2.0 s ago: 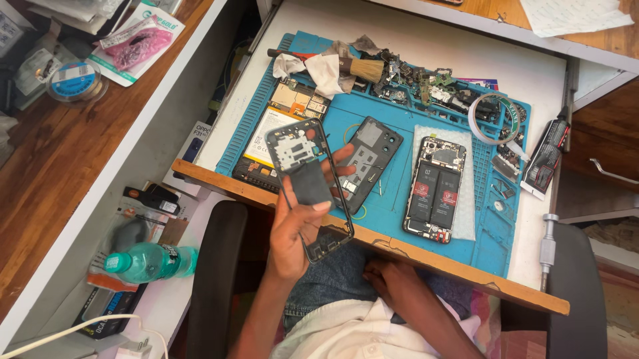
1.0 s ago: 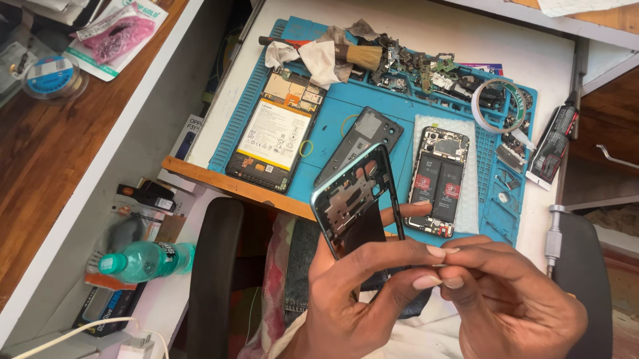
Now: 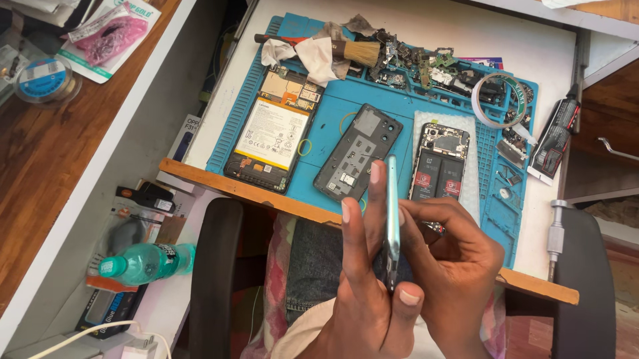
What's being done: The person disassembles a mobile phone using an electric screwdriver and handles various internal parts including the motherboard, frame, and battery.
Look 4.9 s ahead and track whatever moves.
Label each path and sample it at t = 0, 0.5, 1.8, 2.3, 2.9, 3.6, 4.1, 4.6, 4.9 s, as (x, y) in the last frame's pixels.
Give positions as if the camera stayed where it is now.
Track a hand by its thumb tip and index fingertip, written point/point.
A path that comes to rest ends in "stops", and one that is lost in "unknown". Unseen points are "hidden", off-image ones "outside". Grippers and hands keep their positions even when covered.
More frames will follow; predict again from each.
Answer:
teal-edged phone midframe: (391, 224) (393, 224) (399, 212) (403, 212) (413, 218) (404, 216) (407, 216) (388, 206) (391, 208)
left hand: (410, 290)/(340, 201) (410, 284)/(344, 203) (415, 264)/(356, 185) (419, 263)/(367, 188) (426, 268)/(378, 195) (417, 267)/(363, 187) (419, 268)/(365, 192) (392, 248)/(347, 173) (395, 255)/(349, 178)
right hand: (401, 218)/(402, 206) (398, 219)/(394, 204) (402, 202)/(403, 177) (399, 201)/(403, 181) (404, 206)/(410, 179) (408, 203)/(411, 179) (409, 200)/(411, 181) (408, 199)/(400, 184) (405, 201)/(402, 184)

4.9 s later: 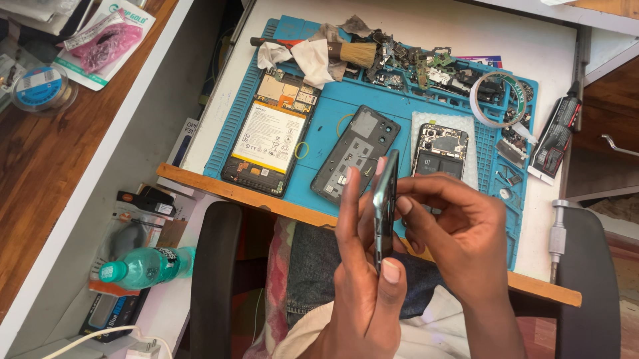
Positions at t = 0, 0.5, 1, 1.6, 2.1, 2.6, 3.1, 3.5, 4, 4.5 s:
teal-edged phone midframe: (385, 211) (403, 222) (392, 222) (366, 224) (371, 230) (421, 278) (426, 285) (478, 278) (467, 271) (461, 268)
left hand: (386, 261)/(343, 181) (410, 276)/(362, 190) (395, 273)/(353, 185) (358, 248)/(321, 176) (331, 230)/(275, 173) (391, 251)/(390, 223) (395, 255)/(391, 237) (406, 253)/(410, 240) stops
right hand: (401, 203)/(398, 185) (408, 206)/(409, 186) (408, 209)/(403, 197) (410, 213)/(401, 187) (442, 236)/(433, 221) (481, 245)/(468, 235) (495, 244)/(476, 231) (550, 236)/(489, 180) (534, 275)/(474, 177) (528, 274)/(475, 181)

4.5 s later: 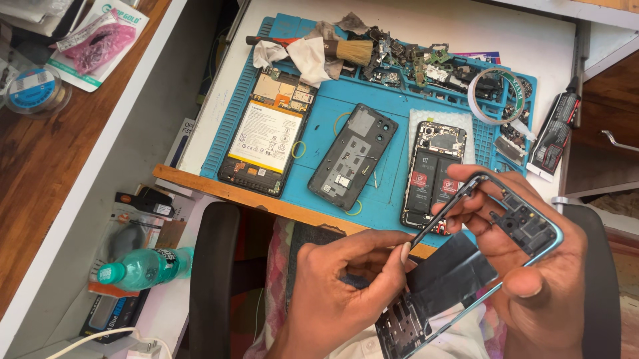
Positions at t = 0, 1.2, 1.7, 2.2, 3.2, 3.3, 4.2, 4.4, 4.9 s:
teal-edged phone midframe: (459, 267) (282, 221) (287, 212) (360, 230) (409, 277) (412, 280) (397, 236) (401, 238) (403, 241)
thin phone side button strip: hidden hidden (382, 154) (399, 220) hidden hidden hidden hidden hidden
left hand: (406, 250)/(410, 238) (305, 263)/(194, 161) (279, 235)/(226, 159) (356, 268)/(322, 171) (372, 324)/(390, 297) (384, 329)/(389, 301) (375, 337)/(379, 261) (384, 326)/(377, 264) (394, 328)/(378, 274)
right hand: (526, 273)/(473, 180) (363, 162)/(366, 157) (389, 167)/(393, 162) (416, 228)/(418, 215) (413, 297)/(445, 263) (413, 304)/(446, 270) (406, 280)/(399, 245) (402, 270)/(402, 242) (408, 265)/(415, 247)

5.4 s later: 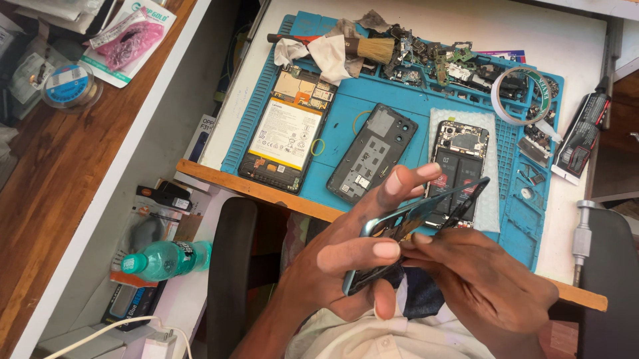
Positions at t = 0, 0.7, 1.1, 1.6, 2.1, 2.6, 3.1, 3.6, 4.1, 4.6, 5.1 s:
teal-edged phone midframe: (409, 227) (406, 227) (407, 226) (422, 239) (443, 247) (446, 248) (451, 251) (420, 247) (411, 241) (409, 259) (397, 264)
left hand: (398, 322)/(388, 246) (377, 251)/(417, 174) (383, 245)/(411, 175) (407, 347)/(408, 293) (428, 332)/(434, 340) (443, 352)/(449, 287) (441, 347)/(447, 285) (440, 344)/(436, 283) (410, 348)/(400, 270) (387, 339)/(385, 264) (403, 348)/(379, 307)
right hand: (415, 252)/(429, 229) (453, 250)/(454, 238) (462, 252)/(467, 248) (439, 267)/(448, 254) (427, 311)/(446, 274) (448, 323)/(438, 302) (447, 321)/(443, 305) (422, 285)/(445, 260) (416, 295)/(418, 273) (400, 289)/(404, 276) (403, 291)/(413, 275)

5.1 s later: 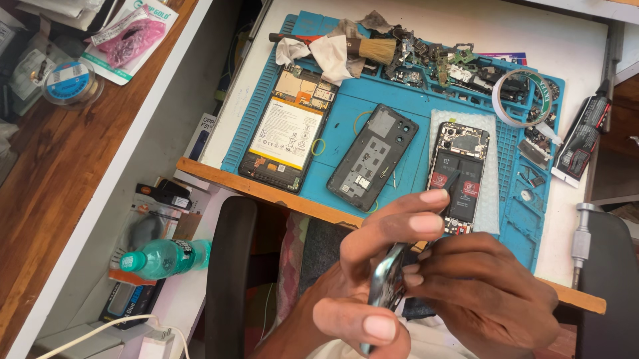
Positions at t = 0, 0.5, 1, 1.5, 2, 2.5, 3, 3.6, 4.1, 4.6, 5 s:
teal-edged phone midframe: (401, 264) (403, 264) (404, 275) (430, 253) (418, 242) (423, 232) (428, 238) (422, 248) (422, 246) (436, 258) (425, 254)
left hand: (408, 348)/(385, 308) (420, 343)/(394, 299) (416, 340)/(415, 320) (410, 338)/(410, 316) (414, 287)/(382, 197) (422, 284)/(377, 194) (429, 287)/(384, 202) (436, 298)/(380, 221) (431, 299)/(378, 223) (434, 299)/(389, 235) (433, 303)/(377, 232)
right hand: (406, 291)/(417, 276) (405, 283)/(410, 279) (427, 280)/(450, 245) (450, 232)/(423, 210) (445, 213)/(437, 188) (427, 238)/(428, 199) (429, 233)/(430, 198) (424, 233)/(429, 207) (429, 236)/(430, 206) (420, 234)/(428, 213) (427, 235)/(427, 214)

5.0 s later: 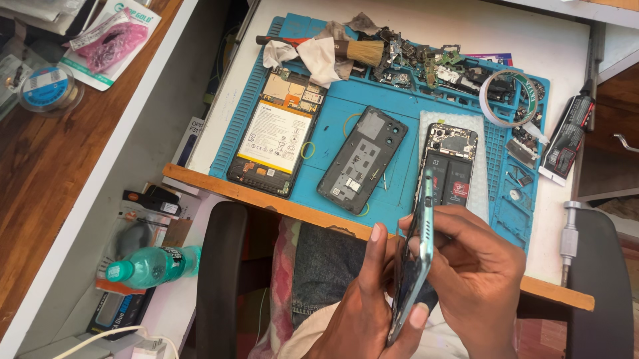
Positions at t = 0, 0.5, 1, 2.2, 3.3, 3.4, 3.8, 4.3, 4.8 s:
teal-edged phone midframe: (414, 257) (409, 254) (416, 258) (406, 263) (372, 240) (366, 238) (353, 245) (356, 244) (362, 245)
left hand: (423, 307)/(366, 236) (417, 305)/(362, 233) (418, 304)/(366, 238) (415, 312)/(357, 248) (365, 314)/(364, 209) (373, 311)/(366, 211) (398, 295)/(335, 212) (403, 294)/(343, 209) (410, 301)/(352, 218)
right hand: (415, 238)/(415, 217) (422, 243)/(415, 215) (413, 243)/(415, 215) (414, 248)/(412, 217) (409, 248)/(407, 228) (408, 248)/(406, 225) (394, 243)/(395, 218) (394, 237)/(394, 212) (392, 244)/(391, 214)

